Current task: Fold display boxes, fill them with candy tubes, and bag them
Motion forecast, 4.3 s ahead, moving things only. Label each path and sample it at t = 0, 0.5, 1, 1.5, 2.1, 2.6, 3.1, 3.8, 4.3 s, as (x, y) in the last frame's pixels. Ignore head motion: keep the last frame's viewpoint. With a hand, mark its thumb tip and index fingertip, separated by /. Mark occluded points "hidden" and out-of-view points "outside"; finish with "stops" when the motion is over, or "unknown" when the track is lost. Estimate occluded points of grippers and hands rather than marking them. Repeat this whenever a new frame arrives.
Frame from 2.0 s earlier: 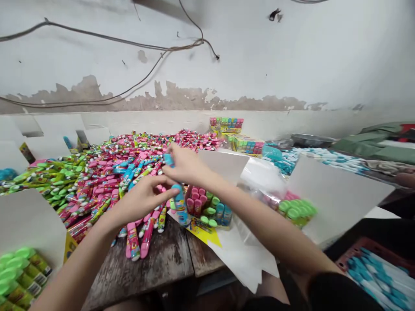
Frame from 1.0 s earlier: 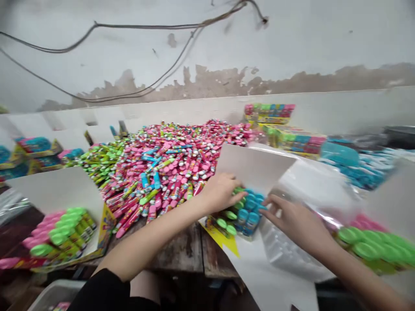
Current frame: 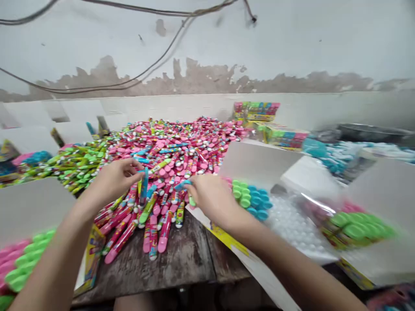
yellow Fruit Candy display box: (250, 194) (250, 194) (250, 194) (250, 194) (255, 204) (242, 200) (245, 200) (179, 253) (176, 228)
blue candy tube: (144, 184) (194, 243) (198, 236) (263, 200) hidden hidden hidden hidden hidden
blue candy tube: (184, 186) (286, 259) (300, 218) (274, 210) hidden hidden hidden hidden hidden
left hand: (147, 172)/(142, 170) (191, 250)/(196, 231) (190, 229)/(194, 227) (265, 196)/(261, 192) (251, 230)/(248, 179) (232, 215)/(215, 175) (237, 221)/(212, 180) (176, 278)/(143, 238) (169, 260)/(135, 215)
right hand: (190, 183)/(192, 188) (309, 264)/(301, 268) (315, 218)/(309, 215) (279, 207)/(278, 205) (281, 231)/(282, 211) (241, 214)/(269, 201) unknown

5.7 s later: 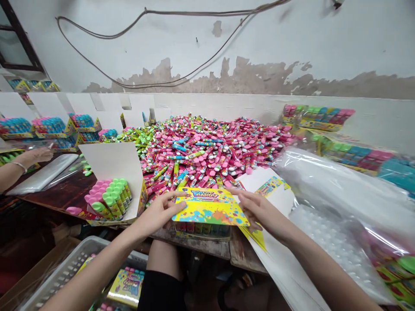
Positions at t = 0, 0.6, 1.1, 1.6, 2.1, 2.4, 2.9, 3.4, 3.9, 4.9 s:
yellow Fruit Candy display box: (206, 214) (204, 205) (204, 211) (204, 213) (204, 213) (205, 213) (208, 213) (209, 212) (210, 222) (210, 222)
clear plastic bag: hidden hidden hidden hidden hidden hidden (333, 184) (313, 176) (334, 160) (224, 272)
left hand: (187, 202)/(186, 192) (193, 169)/(189, 175) (189, 189)/(191, 186) (186, 198)/(192, 192) (183, 204)/(189, 197) (189, 216)/(189, 204) (197, 217)/(190, 207) (199, 212)/(188, 209) (226, 205)/(214, 168) unknown
right hand: (236, 194)/(226, 187) (219, 173)/(221, 178) (223, 192)/(218, 187) (228, 201)/(220, 196) (227, 204)/(218, 200) (231, 220)/(220, 206) (306, 159)/(313, 165) (302, 135)/(307, 146) (376, 83)/(341, 89) (311, 203)/(310, 238)

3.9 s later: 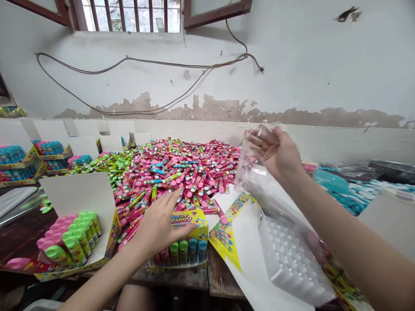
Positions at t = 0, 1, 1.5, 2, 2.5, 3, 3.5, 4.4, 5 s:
clear plastic bag: (266, 177) (186, 296) (209, 307) outside outside outside outside outside outside
right hand: (274, 127)/(259, 129) (243, 215)/(249, 245) (264, 224)/(272, 242) unknown

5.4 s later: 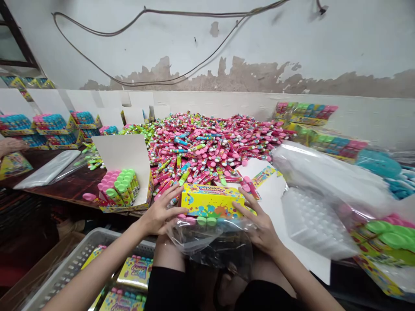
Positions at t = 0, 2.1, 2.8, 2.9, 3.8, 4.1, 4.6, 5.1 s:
yellow Fruit Candy display box: (211, 208) (221, 207) (205, 211) (205, 211) (205, 211) (210, 205) stops
clear plastic bag: (211, 240) (220, 200) (174, 208) (172, 209) (210, 198) (211, 195) (211, 199) (210, 201)
left hand: (177, 216)/(187, 210) (182, 164)/(183, 172) (176, 184)/(182, 182) (177, 185)/(182, 184) (190, 188)/(190, 184) (192, 176)/(195, 181) (185, 170)/(189, 180) (183, 179)/(177, 185)
right hand: (243, 217)/(231, 202) (250, 159)/(244, 167) (172, 187)/(175, 188) (167, 191)/(171, 191) (267, 222)/(282, 190) (233, 175)/(229, 178) (226, 181)/(233, 184) (229, 193)/(240, 197)

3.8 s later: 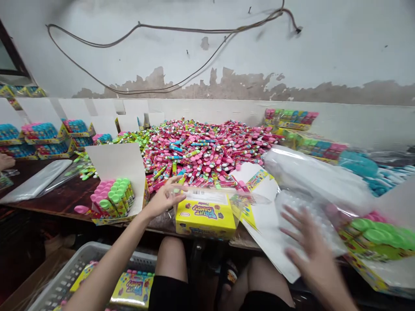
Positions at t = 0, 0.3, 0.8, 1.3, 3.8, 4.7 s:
yellow Fruit Candy display box: (205, 216) (206, 212) (207, 210) (205, 211) (125, 278) (125, 278)
clear plastic bag: (205, 206) (206, 202) (207, 205) (206, 208) (124, 277) (124, 277)
blue candy tube: hidden hidden hidden hidden (179, 175) (141, 167)
left hand: (185, 196)/(186, 192) (188, 184)/(190, 188) (180, 178)/(184, 187) (179, 187)/(173, 192) (94, 202)/(97, 196) (108, 194)/(93, 172)
right hand: (260, 227)/(272, 194) (227, 181)/(223, 184) (221, 186)/(228, 190) (224, 198)/(235, 202) (184, 178)/(178, 173) (143, 167)/(154, 172)

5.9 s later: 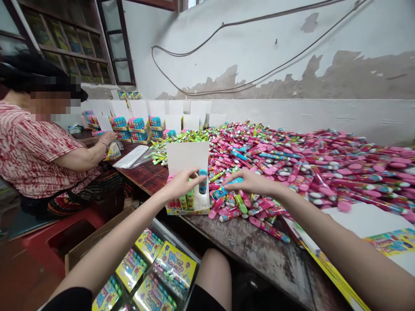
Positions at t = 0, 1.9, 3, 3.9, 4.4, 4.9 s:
blue candy tube: hidden (247, 147) (198, 184) hidden hidden hidden
blue candy tube: hidden (286, 159) (205, 184) hidden hidden hidden
blue candy tube: hidden hidden hidden (250, 150) (257, 156) (200, 175)
blue candy tube: hidden hidden hidden (286, 153) (281, 160) (218, 166)
left hand: (207, 178)/(205, 179) (246, 144)/(247, 144) (197, 181)/(200, 178) (246, 154)/(246, 153) (250, 158)/(245, 156) (202, 179)/(203, 172)
right hand: (223, 188)/(223, 189) (279, 152)/(286, 162) (201, 181)/(204, 182) (288, 160)/(284, 156) (274, 151)/(271, 162) (215, 158)/(211, 165)

